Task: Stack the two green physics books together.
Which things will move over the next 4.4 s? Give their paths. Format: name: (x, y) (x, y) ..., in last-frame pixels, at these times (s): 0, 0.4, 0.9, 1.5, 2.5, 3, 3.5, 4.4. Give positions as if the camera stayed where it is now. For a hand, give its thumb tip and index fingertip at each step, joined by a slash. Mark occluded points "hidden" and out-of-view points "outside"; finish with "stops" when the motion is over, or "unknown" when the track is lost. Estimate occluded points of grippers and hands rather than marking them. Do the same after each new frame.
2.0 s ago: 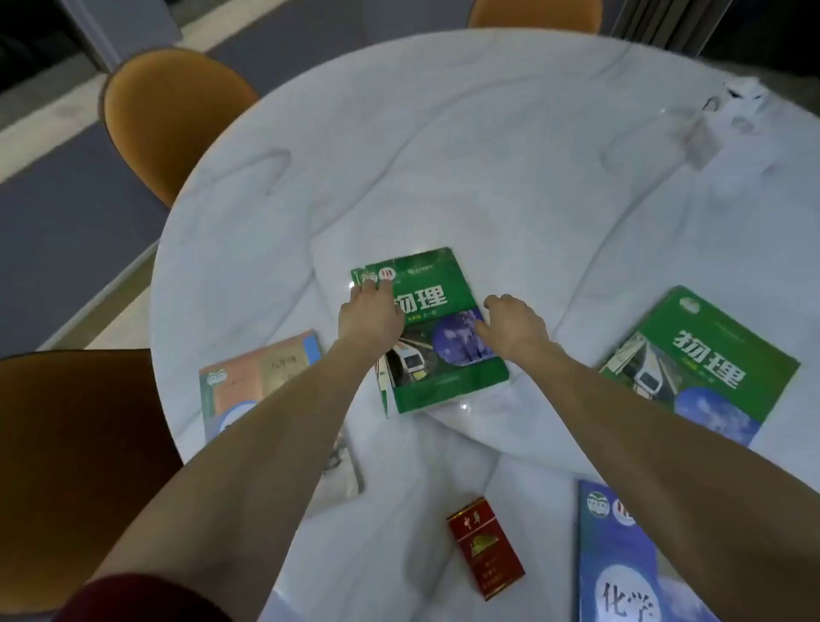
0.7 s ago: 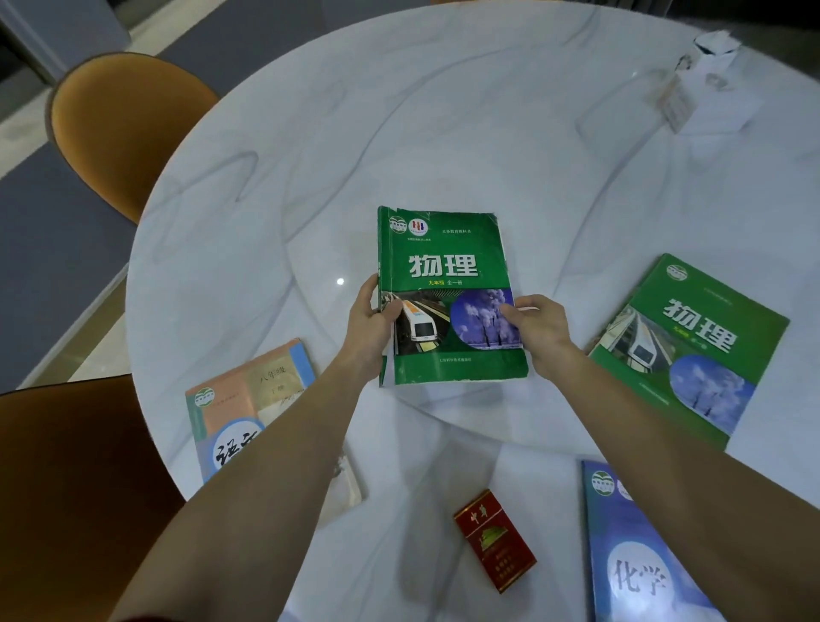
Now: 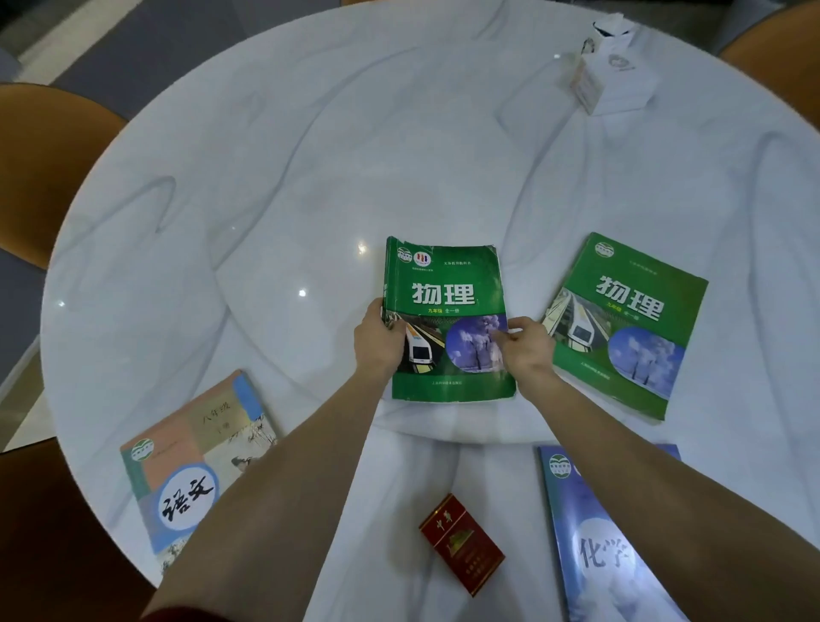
green physics book: (623, 322) (623, 322) (623, 322) (617, 324) (526, 277) (443, 308) (440, 317) (444, 315)
left hand: (399, 321)/(394, 303) (404, 317)/(399, 297) (532, 296)/(527, 276) (582, 302)/(557, 288) (471, 283)/(461, 266) (387, 320)/(386, 310) (387, 331)/(381, 333) (376, 332)/(367, 324)
right hand: (499, 329)/(508, 324) (515, 325)/(515, 333) (623, 318)/(627, 319) (663, 352)/(684, 345) (597, 296)/(599, 281) (501, 321)/(497, 310) (507, 323)/(500, 328) (497, 312)/(501, 308)

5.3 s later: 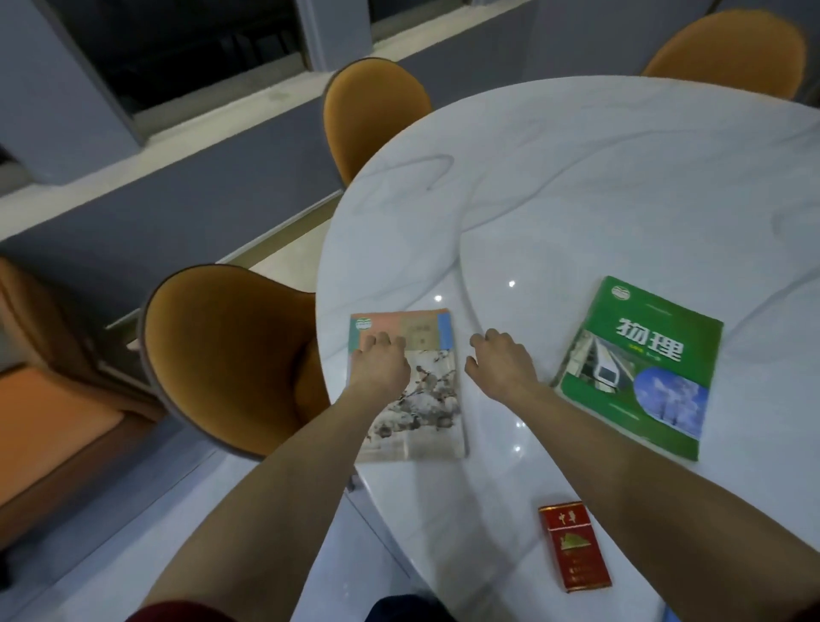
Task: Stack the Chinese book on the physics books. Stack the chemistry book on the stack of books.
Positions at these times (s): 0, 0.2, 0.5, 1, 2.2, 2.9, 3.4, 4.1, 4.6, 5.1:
Chinese language textbook: (407, 382) (407, 382) (407, 384) (410, 380) (614, 328) (645, 362) (642, 361) (637, 357) stops
left hand: (397, 358)/(395, 344) (377, 376)/(371, 356) (372, 380)/(354, 358) (367, 378)/(360, 355) (567, 303)/(563, 285) (598, 333)/(591, 333) (593, 336)/(583, 333) (680, 411)/(671, 397) (715, 580)/(712, 552) outside/(685, 584)
right hand: (471, 353)/(477, 344) (450, 371)/(459, 359) (440, 388)/(455, 384) (450, 388)/(459, 384) (686, 352)/(681, 348) (713, 389)/(700, 399) (712, 395)/(712, 407) (766, 474)/(762, 467) outside outside

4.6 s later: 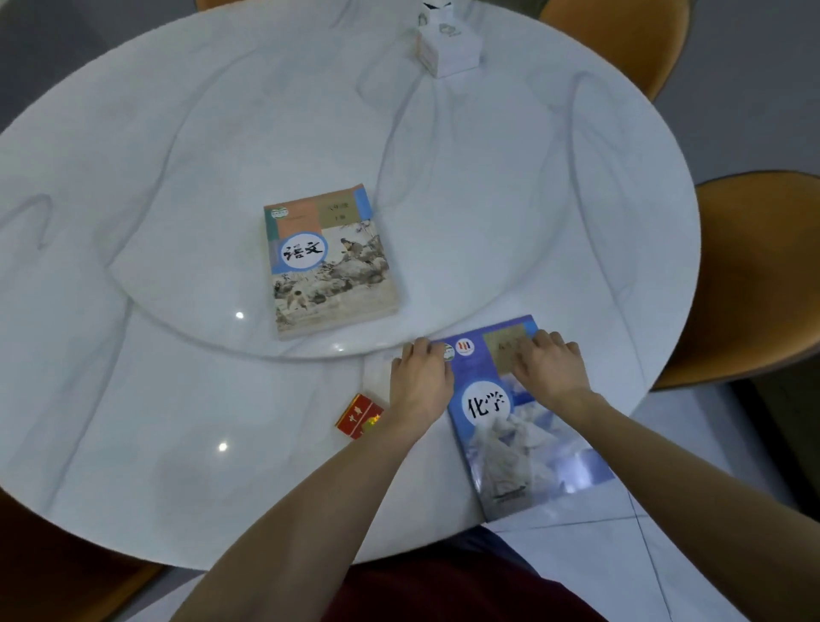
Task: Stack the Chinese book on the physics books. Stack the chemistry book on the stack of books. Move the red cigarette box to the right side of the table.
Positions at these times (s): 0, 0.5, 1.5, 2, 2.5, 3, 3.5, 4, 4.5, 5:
blue chemistry textbook: (520, 413) (511, 411) (461, 335) (358, 259) (332, 249) (334, 255) stops
left hand: (444, 363)/(438, 347) (466, 401)/(443, 379) (405, 333)/(400, 295) (296, 259)/(289, 238) (278, 253)/(273, 230) (282, 264)/(274, 265) (280, 266)/(275, 266) (301, 298)/(294, 284) (365, 417)/(339, 384) (395, 457)/(360, 413)
right hand: (524, 358)/(533, 353) (551, 402)/(564, 388) (522, 343)/(522, 327) (410, 247)/(409, 233) (375, 230)/(378, 224) (382, 237)/(383, 235) (369, 239)/(380, 238) (383, 276)/(388, 270) (382, 392)/(381, 370) (391, 428)/(390, 427)

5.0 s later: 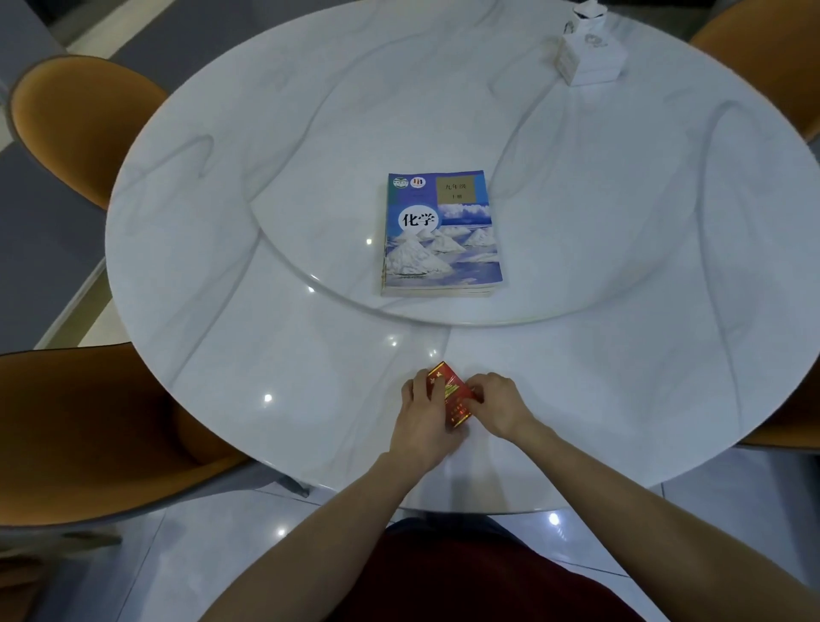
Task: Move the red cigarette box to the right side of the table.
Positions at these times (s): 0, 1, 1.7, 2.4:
red cigarette box: (451, 394) (582, 306) (699, 273) (692, 277)
left hand: (468, 423)/(441, 376) (600, 334)/(591, 274) (714, 293)/(708, 253) (710, 293)/(701, 259)
right hand: (467, 397)/(465, 398) (619, 315)/(614, 306) (733, 283)/(716, 287) (724, 287)/(707, 290)

